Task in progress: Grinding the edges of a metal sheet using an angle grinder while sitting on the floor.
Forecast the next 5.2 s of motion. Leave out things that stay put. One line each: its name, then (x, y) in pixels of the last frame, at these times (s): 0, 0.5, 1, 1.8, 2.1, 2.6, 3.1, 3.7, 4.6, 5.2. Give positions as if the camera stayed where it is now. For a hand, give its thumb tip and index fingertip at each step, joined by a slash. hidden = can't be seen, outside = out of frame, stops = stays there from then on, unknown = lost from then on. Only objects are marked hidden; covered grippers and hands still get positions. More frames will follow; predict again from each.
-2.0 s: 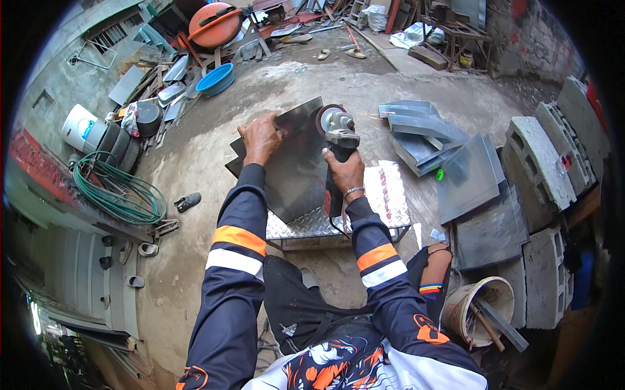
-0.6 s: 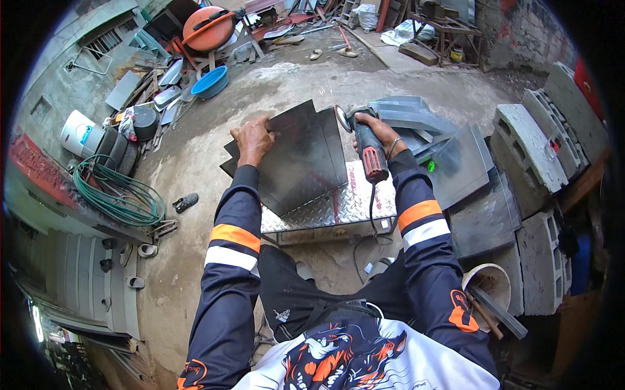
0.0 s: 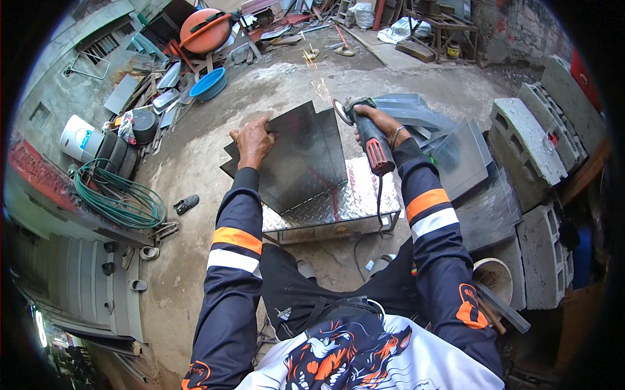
angle grinder: (369, 136) (372, 131) (371, 126) (377, 137) (375, 132) (374, 137) (377, 127) (370, 136) (352, 126) (350, 124)
right hand: (355, 107)/(355, 122) (354, 104)/(356, 120) (350, 101)/(355, 117) (361, 110)/(363, 124) (358, 107)/(361, 122) (361, 111)/(360, 126) (357, 103)/(361, 119) (351, 126)/(376, 127) (334, 126)/(361, 120) (331, 124)/(358, 119)

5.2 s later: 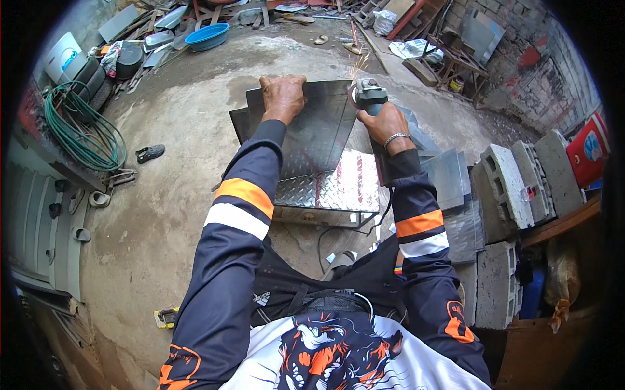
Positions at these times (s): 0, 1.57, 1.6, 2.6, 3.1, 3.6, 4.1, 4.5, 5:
angle grinder: (375, 119) (381, 124) (380, 126) (352, 140) (358, 128) (357, 128) (365, 144) (354, 147) (356, 144)
right hand: (360, 113)/(382, 117) (365, 116)/(384, 121) (366, 117)/(385, 124) (339, 137)/(357, 137) (345, 125)/(362, 125) (345, 123)/(362, 123) (353, 136)/(367, 141) (342, 142)/(360, 145) (344, 137)/(363, 140)

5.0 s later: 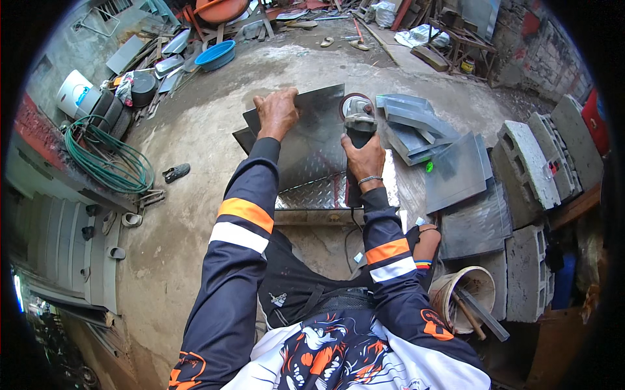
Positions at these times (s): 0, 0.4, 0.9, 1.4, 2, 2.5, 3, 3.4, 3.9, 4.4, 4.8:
angle grinder: (359, 141) (360, 132) (380, 131) (379, 133) (379, 123) (378, 121) (384, 117) (392, 117) (385, 116) (397, 118) (390, 122)
right hand: (345, 136)/(367, 136) (346, 124)/(366, 126) (365, 122)/(385, 122) (366, 126)/(389, 128) (365, 124)/(389, 122) (364, 123)/(387, 121) (367, 112)/(392, 115) (371, 102)/(396, 110) (365, 103)/(391, 110) (394, 86)/(380, 104) (389, 96)/(372, 115)

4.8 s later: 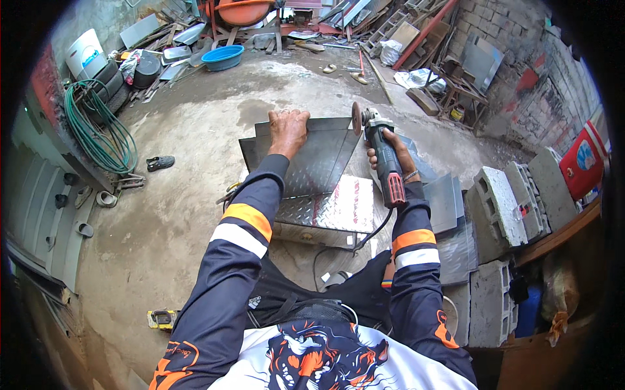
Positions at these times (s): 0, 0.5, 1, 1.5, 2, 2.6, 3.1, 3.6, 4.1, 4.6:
right hand: (387, 130)/(368, 144) (388, 125)/(367, 137) (383, 123)/(367, 134) (377, 129)/(377, 142) (367, 134)/(371, 144) (368, 132)/(371, 145) stops

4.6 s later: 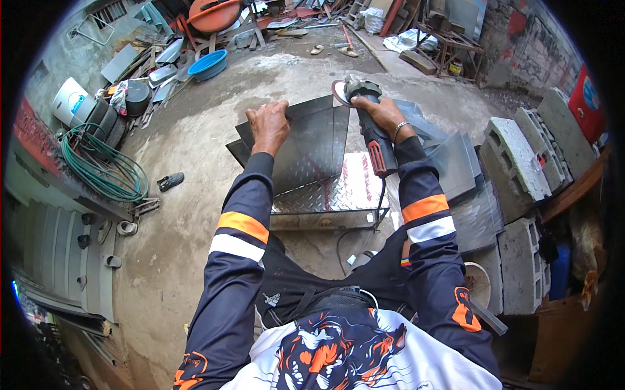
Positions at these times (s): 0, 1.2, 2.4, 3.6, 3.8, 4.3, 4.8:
angle grinder: (372, 125) (373, 126) (397, 150) (459, 234) (461, 233) (462, 234) (467, 250)
notched grey metal sheet: (296, 145) (295, 146) (291, 147) (450, 156) (450, 160) (447, 170) (445, 172)
left hand: (281, 118)/(283, 113) (285, 120)/(282, 113) (269, 122)/(270, 106) (444, 141)/(448, 144) (445, 143)/(448, 144) (450, 151)/(458, 150) (476, 212)/(496, 206)
right hand: (353, 101)/(365, 113) (354, 104)/(368, 113) (398, 120)/(394, 134) (480, 231)/(468, 231) (481, 228)/(468, 228) (481, 232)/(466, 229) (486, 254)/(474, 248)

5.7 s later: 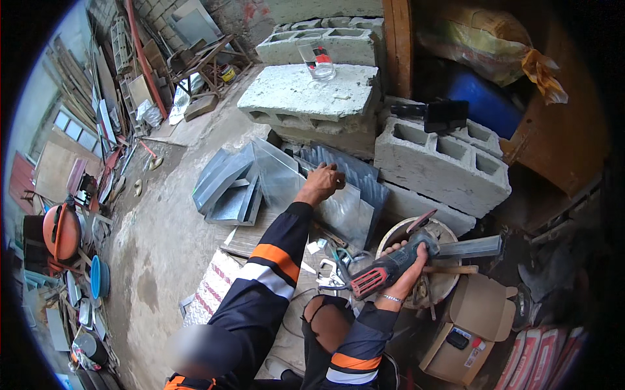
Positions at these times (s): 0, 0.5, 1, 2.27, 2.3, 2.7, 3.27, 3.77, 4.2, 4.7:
angle grinder: (396, 261) (415, 265) (425, 270) (260, 280) (256, 283) (184, 291) (159, 302) (151, 301) stops
notched dark smudged metal sheet: (337, 203) (342, 192) (318, 148) (171, 315) (172, 313) (170, 313) (165, 329) stops
left hand: (343, 187)/(334, 184) (356, 175)/(351, 172) (316, 132)/(318, 118) (122, 302)/(118, 300) (122, 302)/(118, 299) (121, 316)/(116, 314) (122, 325)/(114, 324) (124, 326)/(116, 327) stops
right hand: (426, 245)/(406, 244) (445, 253)/(427, 246) (455, 260)/(437, 250) (259, 256)/(255, 262) (251, 259)/(249, 264) (172, 283)/(181, 285) (146, 301)/(159, 295) (141, 307)/(152, 291) stops

